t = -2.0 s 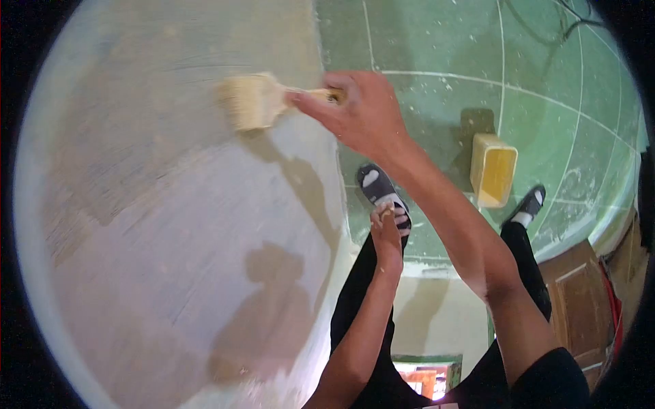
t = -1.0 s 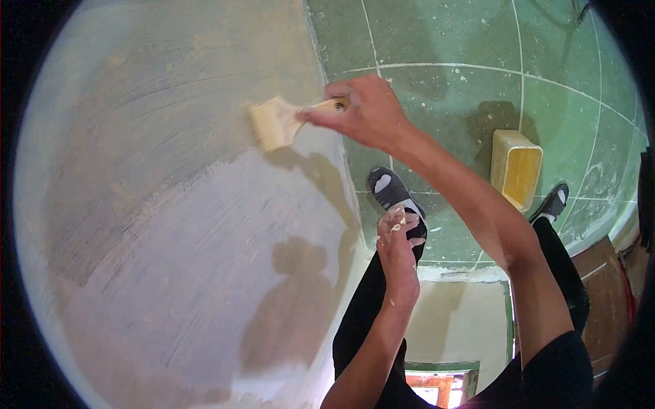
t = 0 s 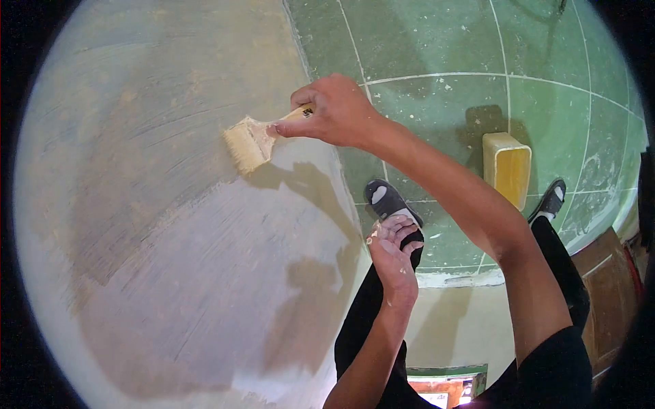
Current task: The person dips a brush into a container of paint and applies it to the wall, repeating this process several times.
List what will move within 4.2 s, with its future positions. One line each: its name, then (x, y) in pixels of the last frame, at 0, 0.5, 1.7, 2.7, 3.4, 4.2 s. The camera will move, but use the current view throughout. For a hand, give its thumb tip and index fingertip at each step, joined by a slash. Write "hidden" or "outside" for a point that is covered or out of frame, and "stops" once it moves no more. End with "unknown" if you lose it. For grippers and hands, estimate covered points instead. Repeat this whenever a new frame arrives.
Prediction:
wide wooden paintbrush: (264, 134) (352, 122) (516, 179) (533, 207) (535, 216) (534, 214)
left hand: (373, 226)/(402, 216) (376, 229)/(401, 221) (448, 242)/(458, 230) (457, 240)/(467, 229) (469, 241)/(476, 229) (472, 240)/(478, 229)
right hand: (281, 128)/(314, 113) (359, 122)/(382, 122) (522, 189)/(523, 189) (550, 225)/(554, 215) (551, 227)/(551, 220) (552, 226)/(553, 221)

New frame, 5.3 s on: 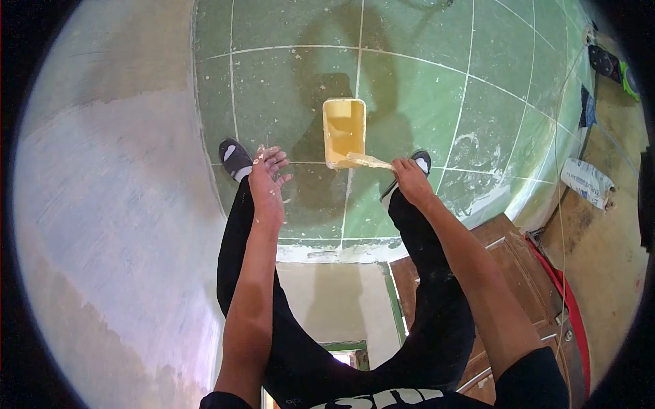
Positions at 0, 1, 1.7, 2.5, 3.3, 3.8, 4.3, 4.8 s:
wide wooden paintbrush: (372, 162) (278, 101) (192, 73) (199, 68) (201, 57) (168, 40) (205, 70) (148, 85)
left hand: (259, 151)/(276, 150) (224, 160)/(242, 158) (174, 143)/(193, 140) (158, 139)/(178, 139) (165, 132)/(185, 132) (172, 135)/(192, 137) (177, 136)/(197, 138) (166, 150)/(187, 148)
right hand: (394, 172)/(395, 166) (293, 107)/(309, 115) (195, 74)/(208, 72) (202, 71)/(215, 70) (205, 57)/(217, 56) (177, 40)/(196, 42) (208, 72)/(224, 71) (153, 90)/(171, 84)

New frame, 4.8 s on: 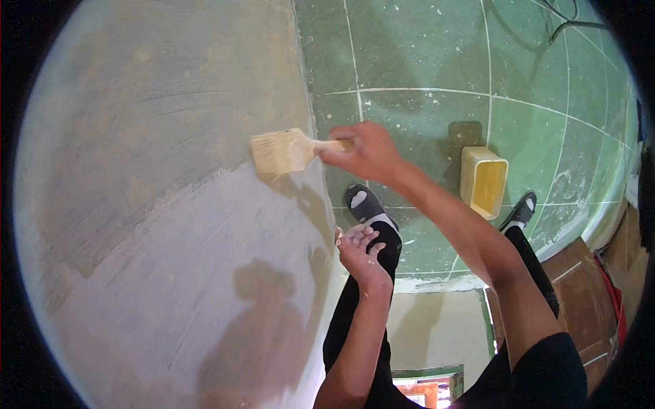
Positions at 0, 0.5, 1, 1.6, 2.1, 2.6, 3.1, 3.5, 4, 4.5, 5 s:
wide wooden paintbrush: (301, 149) (334, 127) (317, 135) (290, 140) (137, 271) (137, 250) (175, 267) (514, 245) (499, 196) (493, 194) (502, 216)
left hand: (337, 233)/(361, 226) (339, 227)/(366, 224) (345, 226)/(371, 223) (350, 247)/(371, 241) (345, 318)/(367, 310) (343, 353)/(363, 338) (397, 387)/(410, 366) (450, 378)/(456, 361) (478, 307)/(480, 298) (461, 305)/(468, 297) (462, 305)/(467, 297)
right hand: (319, 161)/(333, 147) (342, 131)/(356, 132) (333, 142)/(347, 136) (300, 143)/(326, 139) (159, 294)/(215, 267) (148, 272)/(199, 247) (206, 290)/(258, 257) (525, 265)/(521, 262) (504, 205)/(505, 204) (499, 203)/(501, 201) (513, 237)/(516, 231)

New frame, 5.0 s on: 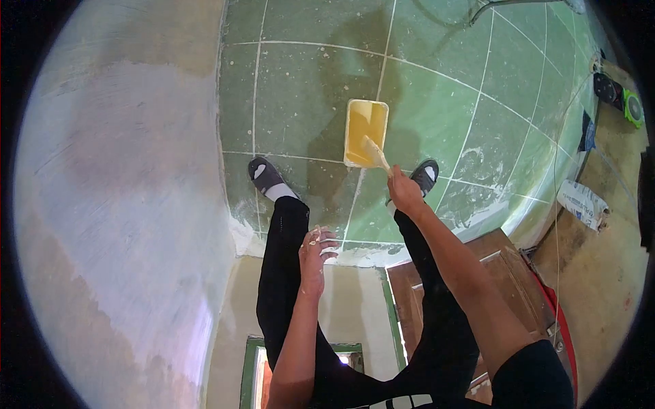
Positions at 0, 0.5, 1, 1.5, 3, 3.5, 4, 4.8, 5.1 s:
wide wooden paintbrush: (378, 155) (382, 165) (386, 169) (383, 170) (383, 173) (301, 149) (78, 88) hidden hidden
left hand: (316, 231)/(328, 229) (327, 232)/(337, 229) (337, 231)/(345, 230) (336, 233)/(344, 230) (328, 237)/(338, 233) (267, 279)/(283, 269) (187, 262)/(206, 256) (168, 270)/(188, 263) (159, 277)/(181, 272)
right hand: (391, 178)/(395, 174) (397, 187)/(401, 185) (399, 187)/(403, 185) (396, 190)/(401, 187) (399, 190)/(404, 184) (329, 162)/(338, 160) (80, 88)/(104, 90) unknown

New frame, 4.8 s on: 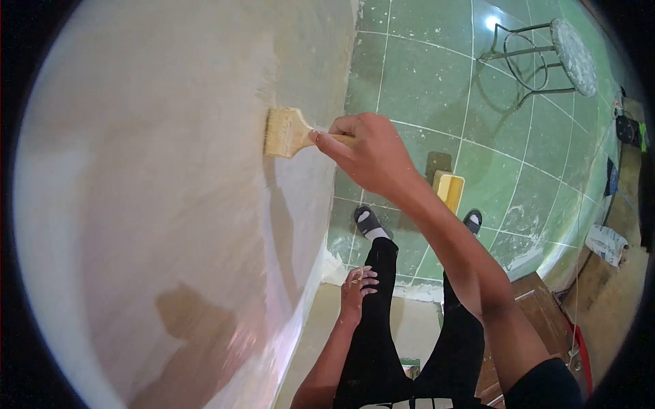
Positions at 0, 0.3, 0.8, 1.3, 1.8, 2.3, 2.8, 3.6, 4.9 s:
wide wooden paintbrush: (302, 135) (309, 131) (308, 117) (330, 132) (305, 109) (345, 148) (335, 139) (342, 140) (455, 198)
left hand: (360, 270)/(369, 268) (348, 276)/(360, 274) (346, 273)/(356, 271) (343, 275)/(354, 274) (346, 275)/(356, 271) (381, 229)/(387, 228) (391, 223)/(398, 223) (386, 218)/(394, 218) (419, 221)/(423, 222)
right hand: (317, 137)/(340, 146) (332, 138)/(348, 151) (322, 118)/(343, 126) (343, 132)/(355, 143) (332, 116)/(354, 125) (354, 147)/(366, 152) (348, 143)/(359, 146) (349, 144)/(360, 148) (458, 206)/(461, 207)

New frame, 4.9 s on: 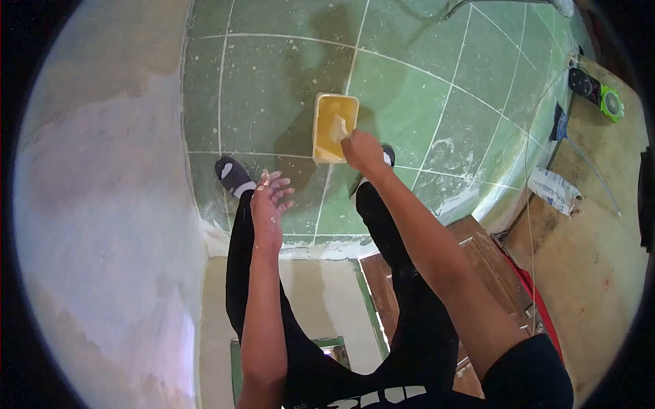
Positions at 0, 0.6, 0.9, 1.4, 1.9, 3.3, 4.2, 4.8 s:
wide wooden paintbrush: (341, 129) (334, 126) (348, 145) (357, 155) (354, 146) (177, 71) (188, 79) (191, 79)
left hand: (265, 176)/(279, 174) (273, 182)/(288, 179) (276, 185)/(290, 183) (284, 188)/(297, 186) (274, 188)/(286, 185) (178, 171)/(196, 170) (183, 172)/(202, 169) (174, 171)/(193, 166)
right hand: (346, 141)/(353, 143) (340, 138)/(347, 138) (367, 170)/(370, 158) (374, 172)/(379, 165) (372, 164)/(376, 155) (180, 70)/(197, 67) (190, 77)/(206, 74) (194, 79)/(206, 78)

